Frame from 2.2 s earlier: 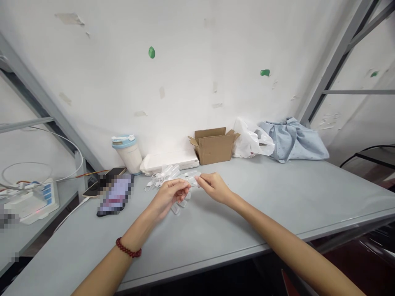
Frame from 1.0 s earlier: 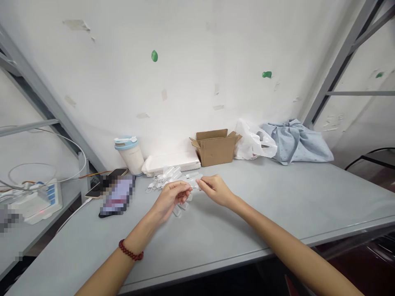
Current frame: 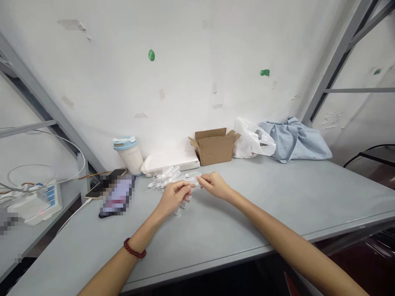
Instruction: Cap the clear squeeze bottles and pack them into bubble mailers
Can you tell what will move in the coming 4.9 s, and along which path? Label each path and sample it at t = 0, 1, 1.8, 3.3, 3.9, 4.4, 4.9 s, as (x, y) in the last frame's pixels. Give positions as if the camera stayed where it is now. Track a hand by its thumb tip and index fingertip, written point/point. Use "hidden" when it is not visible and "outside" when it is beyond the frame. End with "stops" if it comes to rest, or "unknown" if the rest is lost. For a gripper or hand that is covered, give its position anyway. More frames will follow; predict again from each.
white bubble mailer: (172, 160) (172, 160) (172, 160) (170, 161) (170, 160) (170, 166) (182, 168)
left hand: (192, 187)/(194, 193) (190, 181)/(194, 191) (187, 184)/(187, 195) (159, 180)/(160, 189) (156, 173)/(158, 182) (143, 166)/(148, 167) (161, 175)/(160, 174)
right hand: (199, 179)/(206, 190) (197, 178)/(207, 191) (195, 180)/(200, 190) (189, 162)/(188, 162) (186, 155)/(186, 157) (199, 174)/(197, 178) (209, 177)/(205, 180)

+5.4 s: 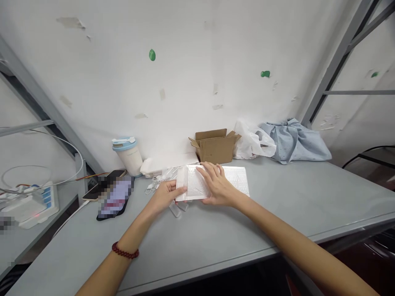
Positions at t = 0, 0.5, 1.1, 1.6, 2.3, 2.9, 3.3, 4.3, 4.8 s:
white bubble mailer: (213, 183) (218, 177) (222, 177) (222, 179) (222, 176) (221, 177) (220, 180) (219, 180) (222, 177)
clear squeeze bottle: hidden hidden (169, 178) (178, 181) hidden hidden hidden hidden hidden
clear squeeze bottle: hidden hidden hidden hidden (173, 177) (172, 172) (184, 180) hidden hidden
left hand: (189, 188)/(188, 191) (165, 172)/(166, 177) (166, 180)/(165, 185) (176, 180)/(175, 185) (173, 184)/(178, 179) (173, 173)/(170, 167) (185, 183)/(183, 179) (168, 177)/(173, 174) (164, 178)/(167, 175)
right hand: (201, 198)/(197, 169) (207, 181)/(202, 169) (209, 182)/(204, 170) (208, 185)/(202, 172) (210, 180)/(205, 168) (209, 182)/(204, 171) (207, 185)/(201, 173) (205, 185)/(201, 174) (207, 182)/(203, 170)

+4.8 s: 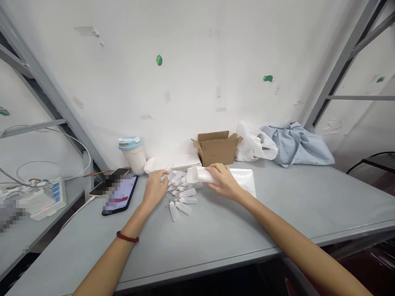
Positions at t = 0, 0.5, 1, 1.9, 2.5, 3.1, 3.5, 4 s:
white bubble mailer: (223, 178) (220, 181) (219, 182) (217, 182) (215, 181) (220, 183) (228, 181) (229, 187)
clear squeeze bottle: (168, 178) (181, 179) (184, 179) hidden hidden hidden hidden hidden
left hand: (166, 177)/(170, 175) (183, 180)/(184, 179) (185, 179)/(180, 180) (191, 186)/(199, 188) (184, 178)/(186, 169) (191, 189)/(197, 186) (199, 190)/(198, 196) (198, 191)/(198, 184)
right hand: (208, 183)/(205, 171) (206, 186)/(201, 174) (205, 188)/(200, 175) (204, 191)/(196, 178) (205, 184)/(194, 178) (205, 187)/(200, 190) (206, 184)/(197, 173) (200, 203)/(196, 195)

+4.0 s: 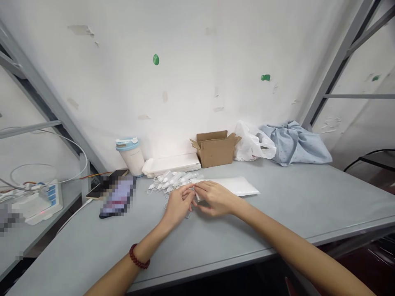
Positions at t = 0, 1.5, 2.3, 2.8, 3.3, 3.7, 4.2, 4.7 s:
white bubble mailer: (228, 187) (234, 169) stops
white bubble mailer: (173, 164) (176, 163) (175, 161) (197, 180) (203, 176) (205, 180) (211, 186) (219, 175)
left hand: (197, 191)/(197, 185) (174, 166)/(175, 165) (167, 165)/(173, 162) (193, 189)/(203, 184) (184, 181)/(188, 176) (178, 177)/(179, 174) (186, 181)/(183, 187) (181, 179)/(180, 182)
right hand: (200, 204)/(195, 195) (206, 185)/(209, 186) (204, 181)/(200, 178) (201, 192)/(198, 169) (204, 191)/(203, 166) (203, 195)/(198, 168) (201, 197)/(193, 176) (210, 179)/(205, 166)

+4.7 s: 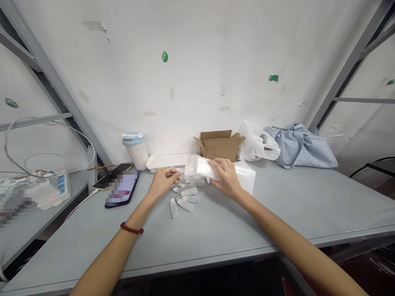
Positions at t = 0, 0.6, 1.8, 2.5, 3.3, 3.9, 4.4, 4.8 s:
white bubble mailer: (222, 173) (224, 174) (223, 182) (232, 168) (221, 180) stops
clear squeeze bottle: hidden (199, 196) (199, 196) (203, 197) (186, 173) (189, 174) hidden hidden
left hand: (185, 175)/(183, 178) (178, 166)/(176, 162) (188, 173)/(191, 176) (202, 200)/(208, 191) (186, 172)/(185, 170) (188, 174)/(193, 176) (189, 174)/(186, 177) (183, 171)/(181, 172)
right hand: (212, 177)/(208, 163) (212, 176)/(209, 164) (208, 182)/(203, 170) (221, 166)/(221, 154) (209, 184)/(204, 170) stops

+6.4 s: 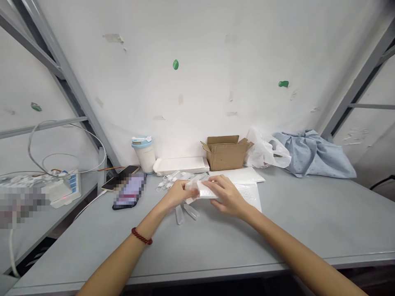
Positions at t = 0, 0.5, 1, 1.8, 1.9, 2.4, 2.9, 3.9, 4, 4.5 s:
white bubble mailer: (226, 193) (226, 193) (227, 197) (233, 189) (237, 187) (236, 189) (233, 190) (233, 191) stops
clear squeeze bottle: (191, 211) (191, 211) (191, 211) (191, 211) (192, 213) (190, 174) (194, 179) hidden hidden hidden
left hand: (200, 191)/(196, 195) (200, 186)/(195, 192) (200, 193)/(196, 197) (197, 201)/(197, 198) (192, 211)/(198, 203) (194, 178)/(187, 172) (194, 177)/(193, 176) (201, 187)/(203, 184) (202, 188)/(202, 185) (201, 197)/(204, 191)
right hand: (214, 196)/(203, 183) (213, 194)/(202, 181) (211, 197)/(200, 187) (217, 188)/(209, 174) (219, 185)/(212, 172) (218, 188)/(210, 175) (216, 190)/(208, 177) (215, 191)/(207, 177) (215, 192)/(207, 179) (214, 195)/(205, 184)

